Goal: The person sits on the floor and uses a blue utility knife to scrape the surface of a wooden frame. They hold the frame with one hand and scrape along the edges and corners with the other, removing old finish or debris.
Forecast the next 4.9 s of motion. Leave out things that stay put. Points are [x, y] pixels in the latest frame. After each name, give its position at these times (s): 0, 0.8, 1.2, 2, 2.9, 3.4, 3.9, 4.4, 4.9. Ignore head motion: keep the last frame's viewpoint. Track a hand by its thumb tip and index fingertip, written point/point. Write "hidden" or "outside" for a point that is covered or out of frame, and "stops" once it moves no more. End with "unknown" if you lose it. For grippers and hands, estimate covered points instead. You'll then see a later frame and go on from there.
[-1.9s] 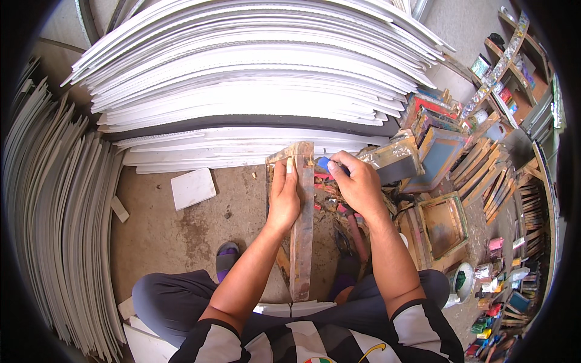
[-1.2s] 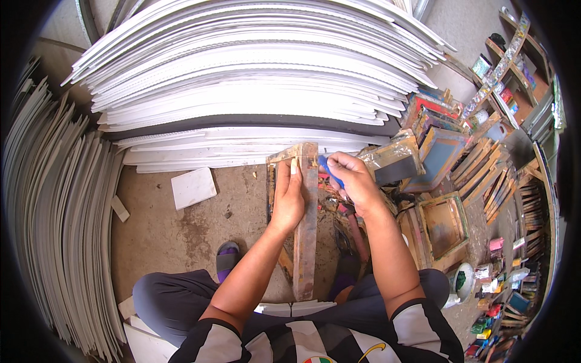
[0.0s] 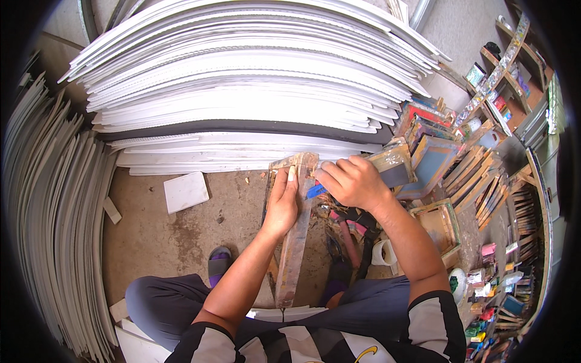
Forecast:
worn wooden frame: [294, 229] [296, 230] [310, 222] [307, 203] [283, 187] stops
blue utility knife: [317, 191] [350, 148] [330, 164] [332, 170] [365, 154] [326, 150] [323, 158] stops
left hand: [292, 173]/[301, 171] [294, 174]/[303, 170] [299, 178]/[302, 169] [288, 164]/[282, 166] [270, 154]/[267, 173] [265, 155]/[263, 177] [268, 157]/[266, 178] stops
right hand: [328, 178]/[325, 172] [346, 150]/[351, 143] [310, 169]/[321, 170] [315, 175]/[318, 168] [350, 156]/[351, 156] [329, 149]/[330, 148] [321, 156]/[327, 155] stops

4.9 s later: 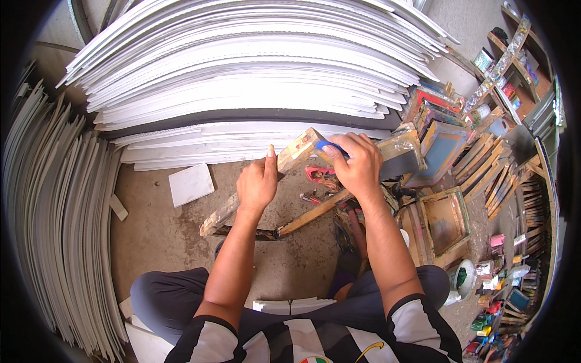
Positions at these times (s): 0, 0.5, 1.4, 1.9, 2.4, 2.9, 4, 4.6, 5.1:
blue utility knife: [329, 147] [330, 147] [333, 147] [332, 156] [327, 146] [329, 154] [306, 153] [304, 153] [302, 149]
left hand: [272, 149]/[271, 173] [276, 151]/[276, 170] [276, 151]/[275, 173] [283, 156]/[279, 172] [285, 156]/[279, 172] [283, 156]/[278, 172] [270, 156]/[267, 169] stops
right hand: [326, 145]/[332, 142] [330, 145]/[337, 146] [324, 148]/[330, 150] [322, 144]/[330, 143] [322, 143]/[325, 143] [319, 141]/[324, 140] [307, 155]/[306, 156] [303, 155]/[304, 156] [302, 150]/[301, 153]

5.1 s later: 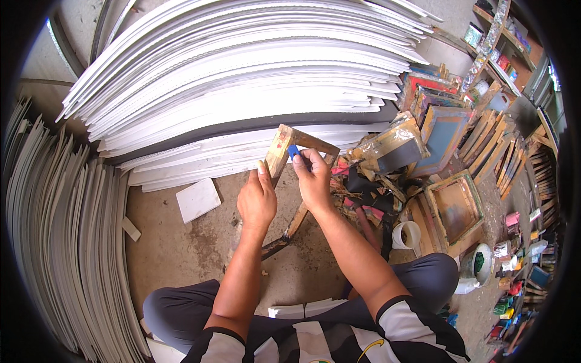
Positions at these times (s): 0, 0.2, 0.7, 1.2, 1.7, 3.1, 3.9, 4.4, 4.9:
worn wooden frame: [278, 180] [276, 180] [278, 179] [278, 181] [271, 179] [286, 180] [284, 186] [291, 189] [291, 190]
blue utility knife: [295, 154] [293, 154] [300, 149] [299, 153] [306, 166] [311, 150] [313, 170] [321, 176] [318, 163]
left hand: [262, 165]/[263, 177] [261, 166]/[262, 178] [262, 165]/[263, 178] [263, 167]/[263, 179] [255, 166]/[256, 178] [275, 171]/[272, 183] [273, 169]/[273, 181] [282, 169]/[282, 184] [282, 169]/[282, 184]
right hand: [295, 155]/[295, 159] [293, 156]/[291, 161] [301, 152]/[298, 159] [300, 156]/[299, 158] [289, 170]/[293, 162] [300, 149]/[298, 153] [312, 157]/[299, 150] [319, 158]/[312, 159] [314, 156]/[310, 154]

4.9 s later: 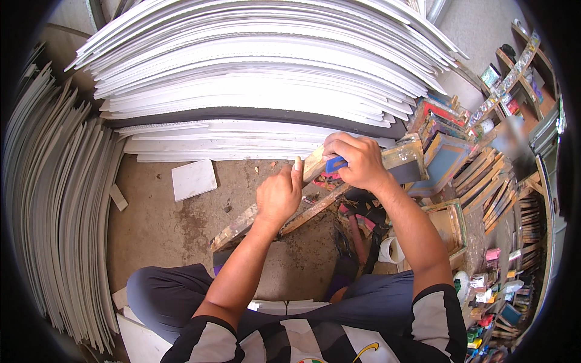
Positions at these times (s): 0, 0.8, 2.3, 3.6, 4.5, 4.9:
worn wooden frame: [303, 185] [307, 188] [275, 176] [263, 177] stops
blue utility knife: [336, 164] [337, 173] [336, 157] [289, 165] [292, 168] [291, 170]
left hand: [298, 163]/[292, 178] [304, 167]/[295, 180] [261, 155]/[261, 172] [249, 154]/[251, 172] [253, 154]/[253, 174] [255, 155]/[256, 177]
right hand: [333, 156]/[331, 154] [335, 167]/[330, 159] [317, 153]/[321, 164] [291, 174]/[288, 156] [298, 170]/[288, 160] [296, 169]/[284, 161]

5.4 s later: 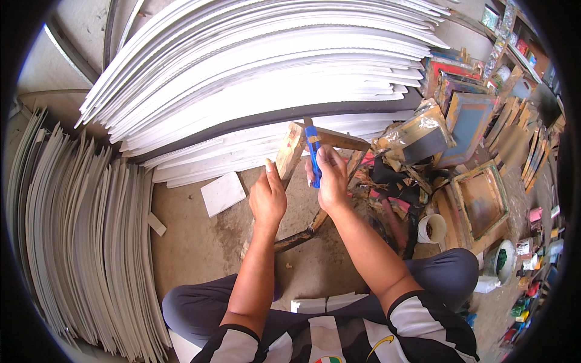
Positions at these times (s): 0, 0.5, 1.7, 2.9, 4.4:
blue utility knife: [314, 152] [336, 161] [337, 134] [316, 149] [328, 172]
left hand: [270, 163]/[278, 181] [282, 163]/[288, 178] [278, 161]/[284, 174] [272, 162]/[280, 177] [285, 157]/[290, 176]
right hand: [317, 150]/[311, 153] [323, 147]/[327, 140] [342, 141]/[343, 140] [318, 150]/[321, 155] [326, 144]/[315, 140]

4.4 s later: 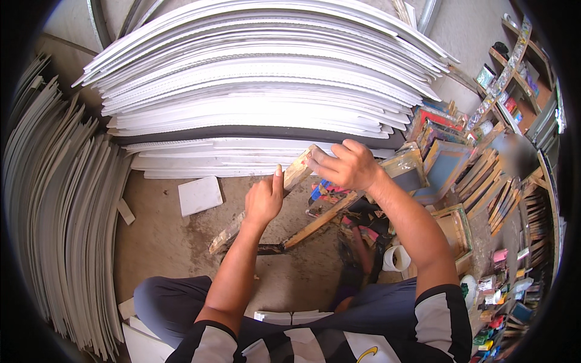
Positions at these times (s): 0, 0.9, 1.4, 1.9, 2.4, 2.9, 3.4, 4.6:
worn wooden frame: [289, 192] [293, 194] [299, 194] [294, 193] [276, 191] [278, 193] [286, 187] [273, 196]
blue utility knife: [320, 190] [331, 177] [321, 180] [359, 129] [326, 174] [300, 189] [302, 191] [301, 169]
left hand: [279, 170]/[278, 189] [288, 170]/[284, 190] [294, 173]/[289, 190] [285, 171]/[282, 188] [270, 177]/[264, 183] [276, 191]/[277, 185] [276, 189]/[277, 187] [254, 179]/[254, 185]
right hand: [322, 164]/[313, 159] [323, 168]/[321, 159] [337, 165]/[326, 161] [348, 130]/[345, 126] [304, 172]/[304, 182] [281, 187]/[282, 192] [281, 188]/[285, 195] [305, 173]/[300, 174]

